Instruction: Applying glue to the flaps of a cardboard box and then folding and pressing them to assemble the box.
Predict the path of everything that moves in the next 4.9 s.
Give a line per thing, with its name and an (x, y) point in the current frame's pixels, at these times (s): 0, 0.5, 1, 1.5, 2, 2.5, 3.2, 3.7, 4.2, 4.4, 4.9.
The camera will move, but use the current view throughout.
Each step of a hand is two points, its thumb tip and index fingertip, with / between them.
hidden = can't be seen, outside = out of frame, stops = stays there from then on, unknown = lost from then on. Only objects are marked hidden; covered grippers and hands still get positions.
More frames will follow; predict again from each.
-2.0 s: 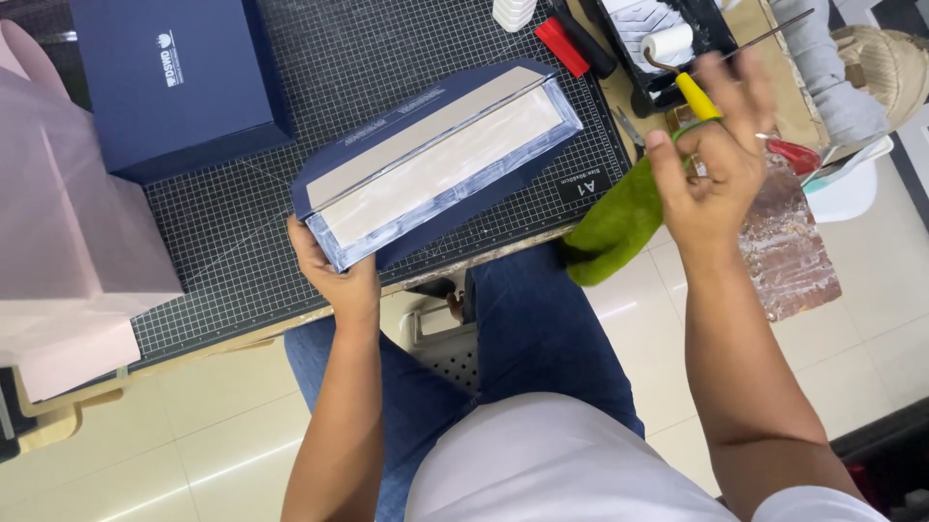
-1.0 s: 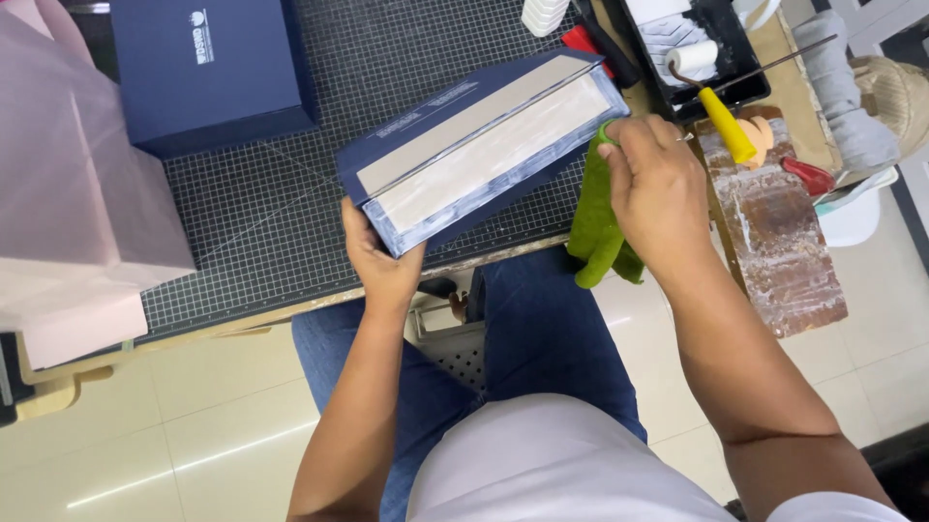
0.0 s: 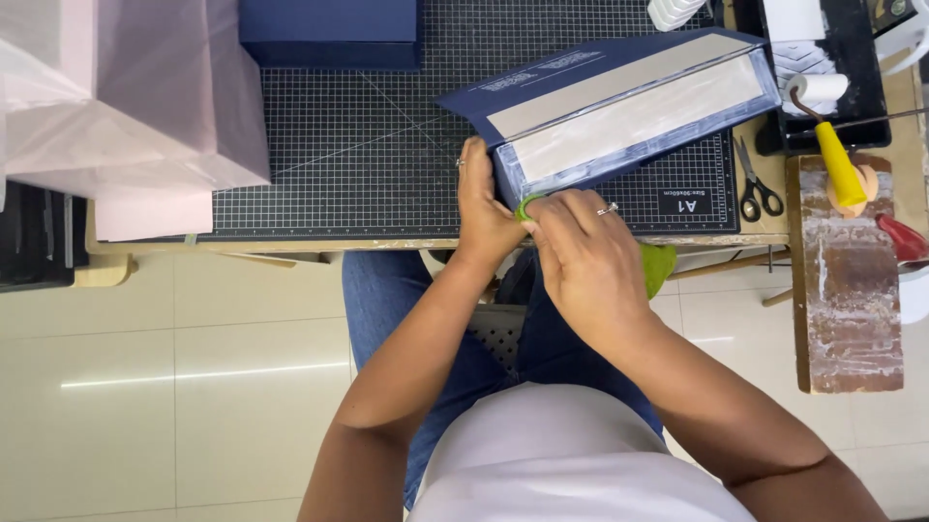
navy cardboard box with QR-code lid: (627, 113) (635, 104) (634, 92) (638, 85) (644, 87) (643, 86) (631, 91) (652, 87) (680, 123) (694, 158) (707, 200)
green cloth: (655, 262) (635, 263) (678, 244) (652, 253) (561, 300) (558, 264) (700, 301) (825, 310) (828, 321) outside outside
left hand: (551, 186)/(506, 140) (554, 175)/(511, 134) (575, 171)/(521, 134) (584, 187)/(535, 134) (580, 200)/(563, 177) (565, 189)/(566, 182) (612, 206)/(570, 164) (629, 205)/(584, 161) (635, 183)/(591, 127) (640, 193)/(600, 145) (644, 217)/(598, 191)
right hand: (530, 220)/(530, 218) (675, 238)/(687, 224) (721, 210)/(739, 209) (687, 220)/(702, 232) (553, 241)/(567, 233) (566, 189)/(580, 200) (776, 247)/(788, 249) (924, 293)/outside outside (863, 294)/(810, 326) (829, 294)/(734, 249)

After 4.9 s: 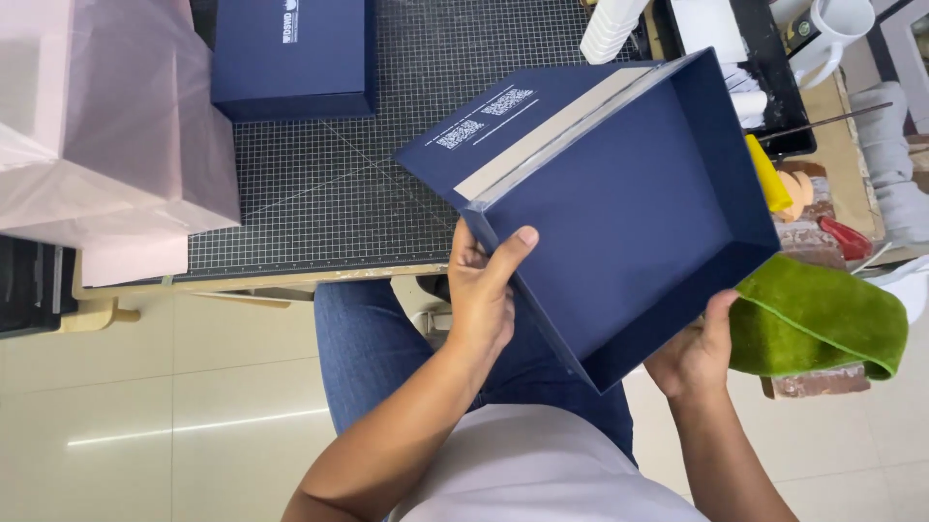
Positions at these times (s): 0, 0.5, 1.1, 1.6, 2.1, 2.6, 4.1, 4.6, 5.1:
navy cardboard box with QR-code lid: (610, 210) (640, 213) (661, 220) (604, 171) (515, 160) (512, 157) (512, 157) (502, 145) (482, 149)
left hand: (537, 227)/(503, 208) (550, 264)/(509, 218) (438, 260)/(449, 271) (398, 336)/(396, 314) (410, 224)/(392, 193) (434, 190)/(421, 164) (399, 161)/(383, 137) (437, 229)/(429, 208) (436, 227)/(420, 210)
right hand: (734, 291)/(661, 256) (745, 268)/(718, 253) (811, 232)/(777, 234) (697, 74)/(719, 66) (537, 30)/(544, 8) (531, 33)/(543, 21) (530, 44)/(540, 23) (502, 34)/(507, 9) unknown

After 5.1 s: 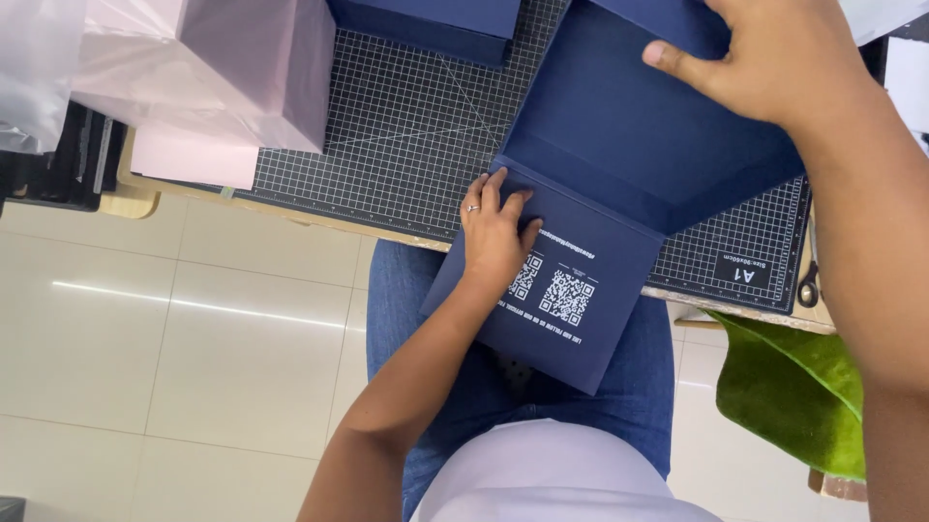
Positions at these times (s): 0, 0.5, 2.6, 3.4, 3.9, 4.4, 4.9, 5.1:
navy cardboard box with QR-code lid: (624, 152) (614, 136) (613, 145) (594, 138) (592, 136) (596, 142) (613, 138) (617, 141)
left hand: (538, 221)/(527, 198) (561, 230)/(553, 203) (573, 187)/(567, 173) (578, 194)/(571, 168) (577, 194)/(572, 169) (571, 196)/(572, 168) (577, 182)/(569, 155) (575, 185)/(567, 154)

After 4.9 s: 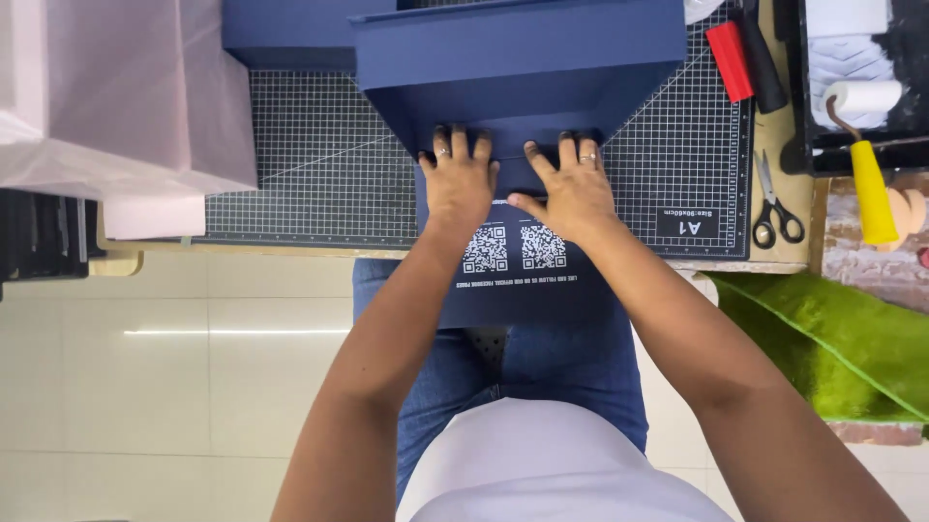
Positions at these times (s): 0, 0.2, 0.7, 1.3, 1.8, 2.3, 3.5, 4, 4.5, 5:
navy cardboard box with QR-code lid: (515, 116) (518, 119) (525, 128) (517, 124) (511, 120) (527, 120) (535, 116) (532, 113) stops
left hand: (494, 166)/(483, 140) (492, 169)/(479, 140) (501, 209)/(498, 192) (388, 229)/(372, 216) (401, 317)/(387, 292) (491, 150)/(471, 127) stops
right hand: (513, 200)/(531, 149) (511, 203)/(530, 150) (512, 206)/(529, 151) (507, 203)/(527, 150) (503, 203)/(524, 149) (508, 203)/(527, 150) (500, 151)/(541, 127) stops

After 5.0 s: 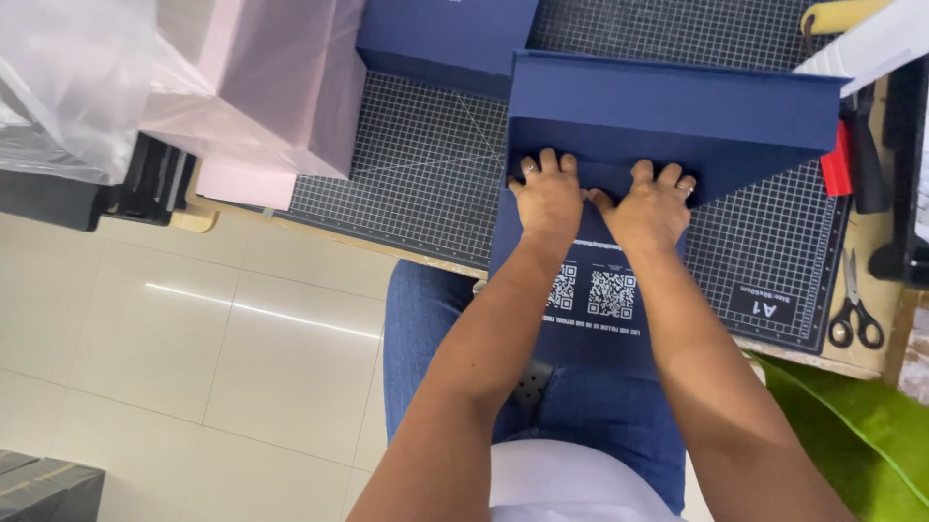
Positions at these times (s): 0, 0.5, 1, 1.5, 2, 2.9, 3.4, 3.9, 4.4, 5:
left hand: (583, 197)/(565, 164) (582, 195)/(564, 164) (580, 205)/(566, 179) (572, 224)/(558, 194) (573, 225)/(564, 200) (561, 212)/(559, 205) (558, 210)/(564, 200) stops
right hand: (592, 195)/(637, 179) (595, 195)/(639, 176) (595, 195)/(641, 174) (595, 196)/(638, 178) (594, 196)/(636, 184) (592, 213)/(605, 195) (598, 219)/(608, 199) (603, 222)/(614, 200) (599, 225)/(613, 200) (590, 238)/(605, 201)

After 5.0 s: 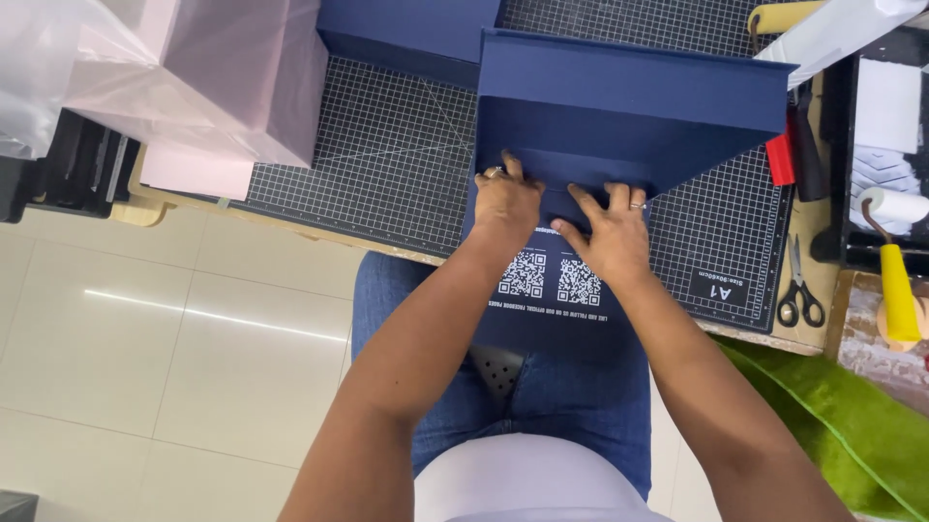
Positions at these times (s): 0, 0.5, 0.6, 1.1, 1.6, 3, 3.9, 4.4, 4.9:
left hand: (526, 195)/(530, 184) (523, 177)/(524, 166) (525, 177)/(525, 168) (534, 178)/(535, 167) (530, 178)/(529, 172) (531, 176)/(530, 175) (530, 179)/(534, 171) (530, 185)/(539, 165) (520, 212)/(527, 178)
right hand: (559, 223)/(573, 186) (556, 226)/(574, 187) (556, 226)/(573, 187) (553, 226)/(574, 187) (559, 192)/(572, 174) (579, 179)/(589, 164) (582, 196)/(593, 172) (567, 213)/(586, 186) (564, 219)/(586, 186)

